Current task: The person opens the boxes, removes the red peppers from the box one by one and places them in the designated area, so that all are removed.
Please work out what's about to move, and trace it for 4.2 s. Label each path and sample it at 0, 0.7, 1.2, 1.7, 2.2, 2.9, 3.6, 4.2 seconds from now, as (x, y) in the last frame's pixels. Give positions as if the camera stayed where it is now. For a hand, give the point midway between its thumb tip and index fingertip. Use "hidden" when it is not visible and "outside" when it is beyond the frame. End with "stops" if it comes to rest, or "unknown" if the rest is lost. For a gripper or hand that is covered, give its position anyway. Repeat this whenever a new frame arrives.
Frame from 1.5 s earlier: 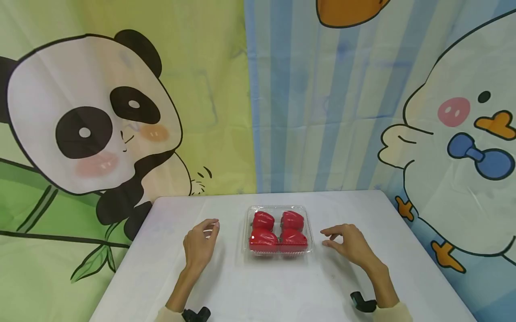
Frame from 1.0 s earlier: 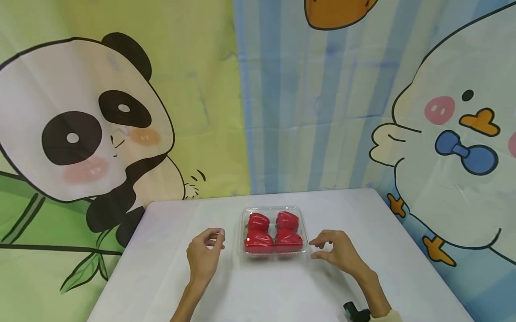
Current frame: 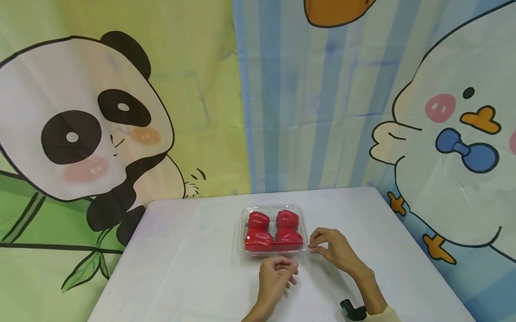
left hand: (296, 266) (308, 258) (308, 254) stops
right hand: (308, 253) (308, 251) (307, 250) (307, 249) (307, 248) (307, 247) (306, 247) (298, 235)

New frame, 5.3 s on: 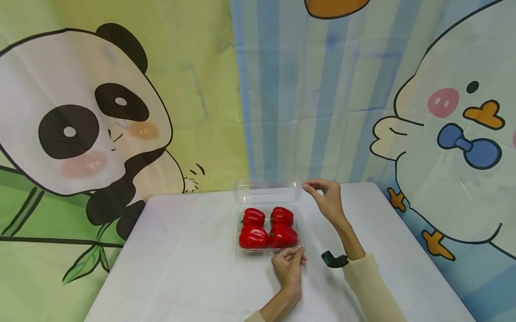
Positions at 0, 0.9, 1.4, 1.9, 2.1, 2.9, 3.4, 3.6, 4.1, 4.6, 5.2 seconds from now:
left hand: (302, 249) (303, 255) (304, 258) (305, 266) (301, 273) (236, 277) (219, 232) (224, 228) (233, 223) stops
right hand: (302, 187) (297, 185) (296, 188) (294, 192) (294, 193) (293, 196) (292, 199) (292, 200) (292, 201) (294, 201) (299, 200)

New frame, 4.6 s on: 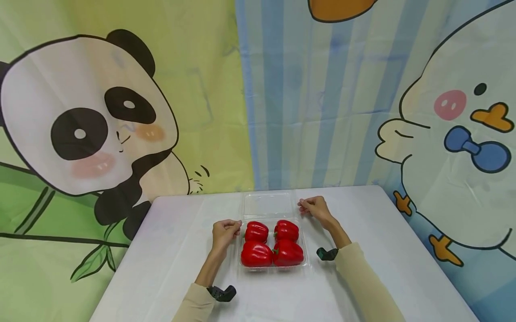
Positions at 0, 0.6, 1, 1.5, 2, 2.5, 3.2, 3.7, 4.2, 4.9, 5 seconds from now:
right hand: (298, 203) (303, 202) (304, 202) (303, 207) (301, 214) (299, 221) (297, 228) (296, 230) (293, 237) (289, 245) (288, 246)

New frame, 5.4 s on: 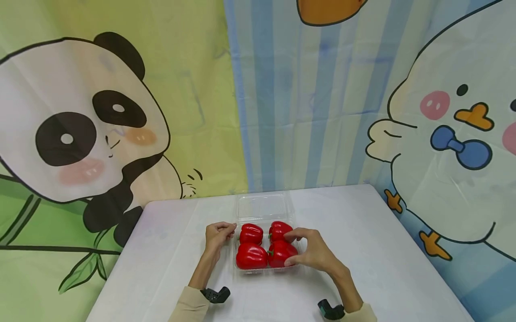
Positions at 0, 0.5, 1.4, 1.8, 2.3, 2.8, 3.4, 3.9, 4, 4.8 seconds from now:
red bell pepper: (282, 254) (282, 254) (282, 254) (283, 254) (283, 253) (283, 253) (285, 250) (286, 249) (287, 248) (290, 243)

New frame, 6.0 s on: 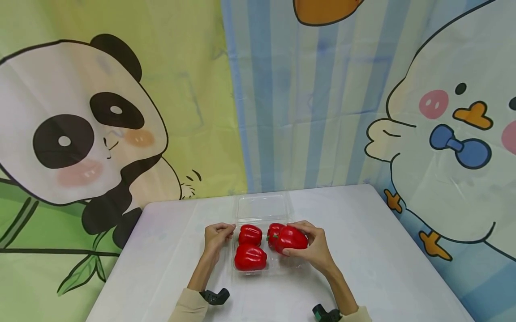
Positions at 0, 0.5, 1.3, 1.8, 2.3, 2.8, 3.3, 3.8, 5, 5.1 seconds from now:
red bell pepper: (291, 241) (292, 238) (293, 237) (294, 236) (296, 235) (295, 232) (297, 229) (299, 228) (302, 225) (302, 225)
right hand: (284, 237) (284, 235) (286, 235) (287, 234) (287, 232) (288, 230) (290, 227) (292, 225) (295, 221) (296, 220)

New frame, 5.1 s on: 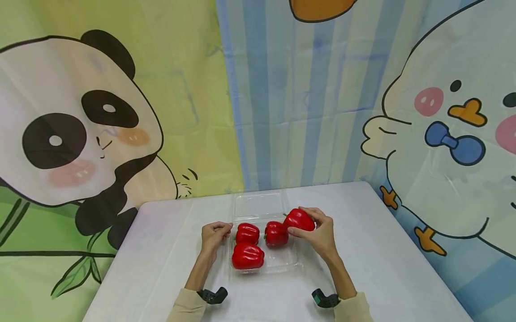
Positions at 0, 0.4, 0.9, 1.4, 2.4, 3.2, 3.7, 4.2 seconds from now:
red bell pepper: (299, 223) (300, 222) (300, 221) (301, 220) (303, 218) (306, 217) (307, 214) (307, 211)
right hand: (293, 218) (294, 217) (295, 217) (296, 215) (300, 213) (303, 211) (305, 208) (305, 205)

